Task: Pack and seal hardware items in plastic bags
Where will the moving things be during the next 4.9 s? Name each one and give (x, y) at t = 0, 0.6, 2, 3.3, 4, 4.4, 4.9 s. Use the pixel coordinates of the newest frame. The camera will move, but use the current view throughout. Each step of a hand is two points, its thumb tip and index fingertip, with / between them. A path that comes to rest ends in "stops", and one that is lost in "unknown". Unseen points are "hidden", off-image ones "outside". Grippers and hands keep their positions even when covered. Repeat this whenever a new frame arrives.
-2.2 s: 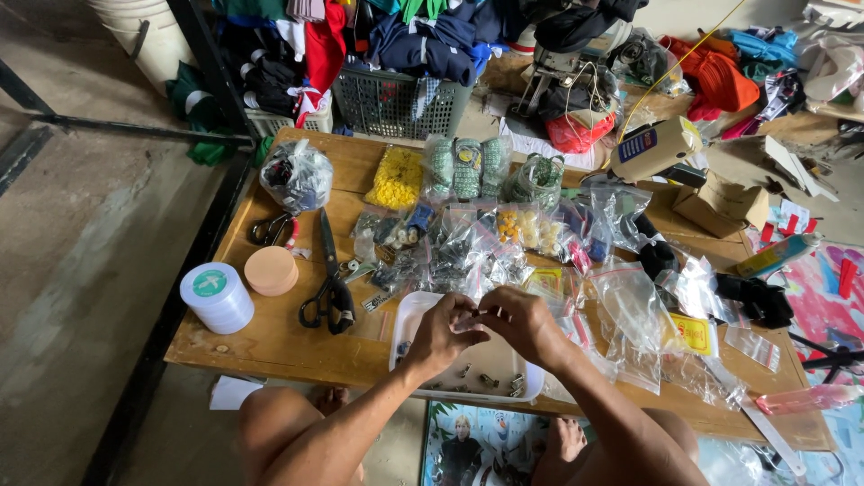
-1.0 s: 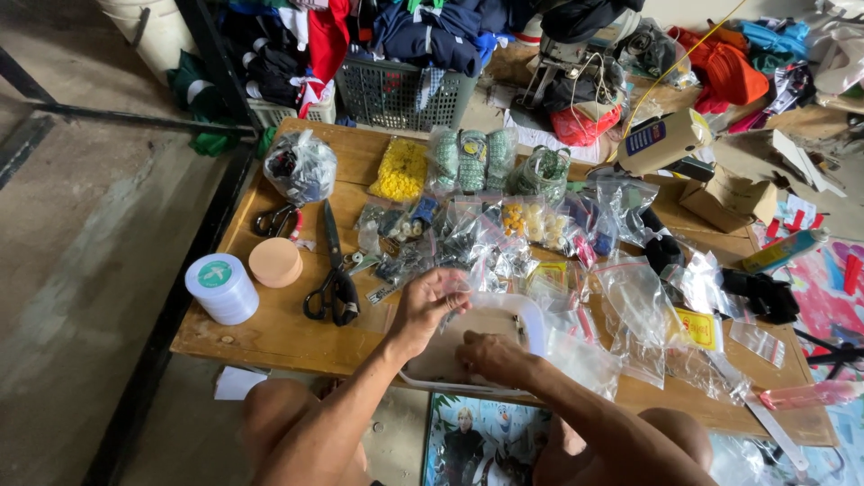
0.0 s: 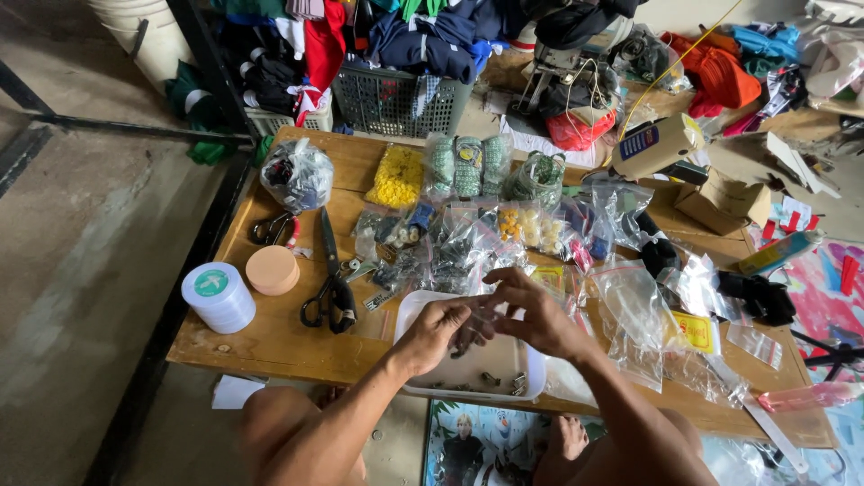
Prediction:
small clear zip bag: (466, 333) (469, 336) (465, 259) hidden hidden hidden hidden
small clear zip bag: hidden hidden hidden (544, 301) (479, 302) (479, 309) (476, 314)
left hand: (474, 305)/(498, 300) (481, 322)/(483, 325) (435, 270)/(424, 250) (448, 293)/(454, 285) (477, 310)/(481, 319) (486, 305)/(485, 311) (468, 296)/(473, 304)
right hand: (487, 327)/(476, 312) (485, 324)/(483, 309) (474, 231)/(471, 238) (561, 299)/(562, 297) (489, 310)/(488, 292) (490, 313)/(486, 310) (482, 324)/(485, 316)

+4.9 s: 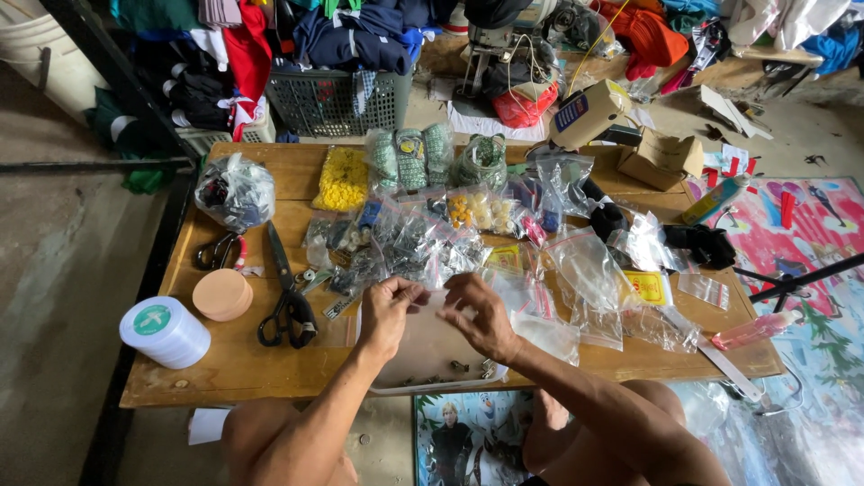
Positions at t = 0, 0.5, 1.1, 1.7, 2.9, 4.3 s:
small clear zip bag: (432, 302) (428, 316) (425, 345) (426, 323) stops
left hand: (422, 286)/(428, 293) (430, 304)/(434, 308) (436, 329)/(424, 334) (442, 338)/(435, 320) (438, 331)/(433, 319) (444, 343)/(445, 323)
right hand: (439, 311)/(442, 303) (430, 312)/(432, 310) (431, 332)/(430, 327) (430, 324)/(430, 323) (428, 329)/(424, 331) (426, 324)/(428, 330)

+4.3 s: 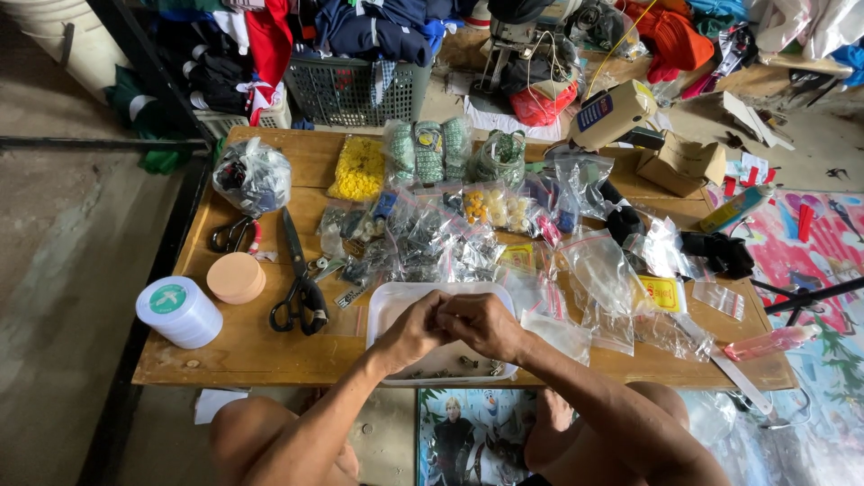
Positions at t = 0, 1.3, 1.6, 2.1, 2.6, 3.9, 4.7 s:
small clear zip bag: (440, 321) (433, 305) (444, 304) (439, 298) (447, 303) (434, 300) (428, 308)
small silver metal fitting: (467, 362) (461, 303) hidden hidden hidden hidden hidden
left hand: (458, 336)/(459, 316) (461, 321)/(446, 306) (473, 322)/(453, 305) (467, 314)/(449, 298) (472, 311)/(459, 297) (458, 309)/(442, 297) (452, 317)/(436, 307)
right hand: (440, 316)/(441, 322) (465, 312)/(459, 299) (446, 303)/(447, 286) (476, 299)/(475, 296) (486, 323)/(489, 331) (461, 283)/(455, 278) (433, 302)/(434, 293)

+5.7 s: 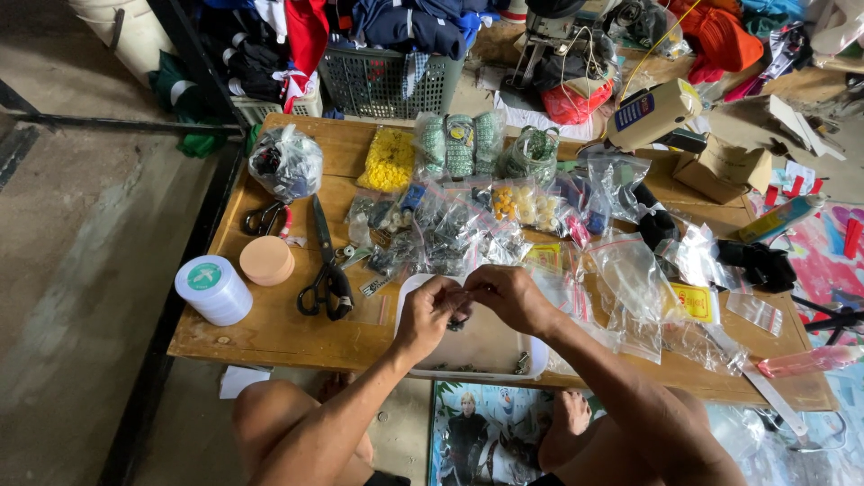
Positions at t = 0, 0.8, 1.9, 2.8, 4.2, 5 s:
small clear zip bag: (459, 312) (451, 312) (489, 271) hidden hidden hidden
left hand: (469, 295)/(469, 301) (462, 304)/(460, 312) (448, 297)/(453, 295) (485, 303)/(487, 305) (476, 300)/(467, 248) (465, 259)/(471, 256)
right hand: (468, 294)/(463, 290) (461, 309)/(460, 304) (496, 263)/(491, 268) (545, 283)/(548, 279) (493, 272)/(492, 269) (535, 269)/(533, 261)

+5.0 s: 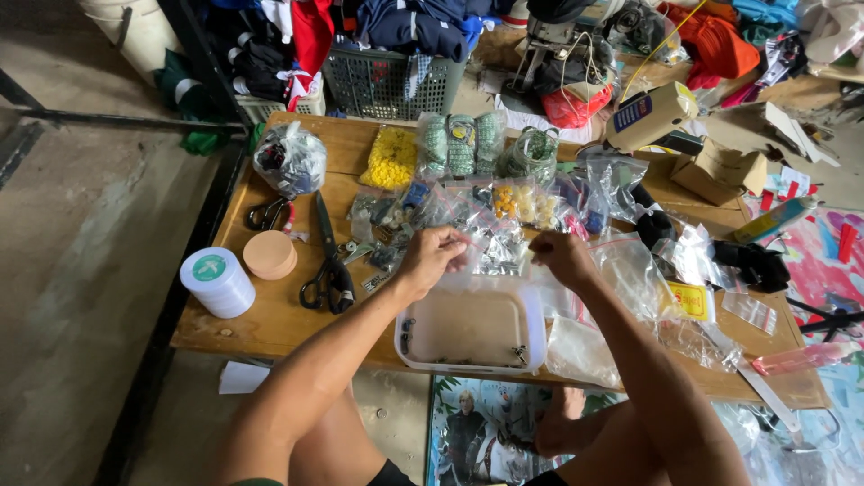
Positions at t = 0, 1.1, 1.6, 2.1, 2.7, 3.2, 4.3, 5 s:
small clear zip bag: (468, 254) (462, 263) (469, 261) (479, 272) (473, 270) (475, 278) (454, 288) (437, 295)
left hand: (464, 244)/(470, 241) (465, 250)/(464, 252) (487, 266)/(464, 267) (481, 265)/(475, 259) (467, 286)/(461, 285) (492, 298)/(483, 267) (476, 312)/(461, 291) (452, 305)/(441, 298)
right hand: (531, 259)/(529, 250) (475, 257)/(471, 255) (475, 262)/(473, 251) (484, 265)/(479, 257) (483, 270)/(487, 270) (485, 270)/(488, 265) (455, 312)/(454, 306) (442, 290)/(440, 285)

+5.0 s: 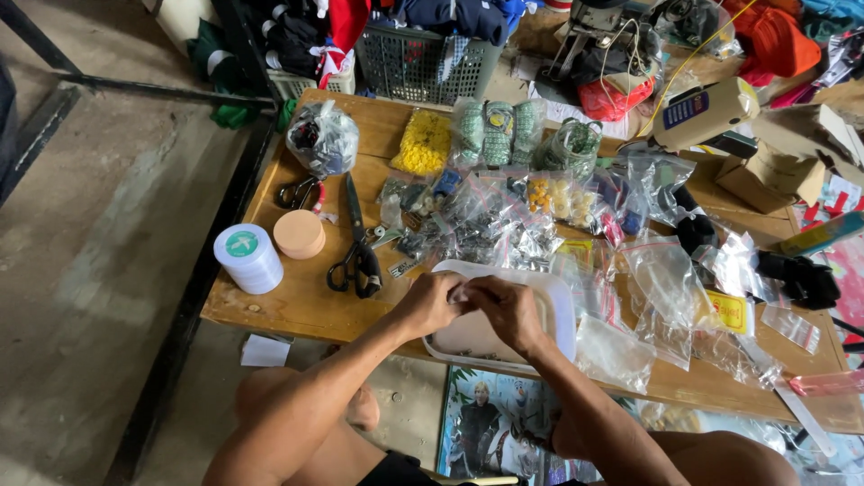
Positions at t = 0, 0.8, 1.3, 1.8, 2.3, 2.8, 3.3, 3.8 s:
small clear zip bag: (460, 294) (459, 290) (471, 296) (487, 296) (484, 300) (485, 302) (487, 323) (493, 307)
small metal clip: (541, 355) (541, 355) (541, 355) (541, 355) (541, 355) (541, 355) (530, 328) (516, 295)
left hand: (475, 306)/(464, 297) (466, 303)/(464, 278) (484, 309)/(481, 287) (496, 316)/(494, 290) (498, 319)/(496, 294) (499, 319)/(496, 298) (495, 340)/(501, 317) (502, 326)/(503, 305)
right hand: (466, 290)/(464, 285) (428, 312)/(437, 301) (508, 307)/(505, 297) (510, 291)/(507, 280) (512, 302)/(508, 298) (499, 292)/(496, 287) (529, 365)/(521, 349) (515, 300)/(513, 295)

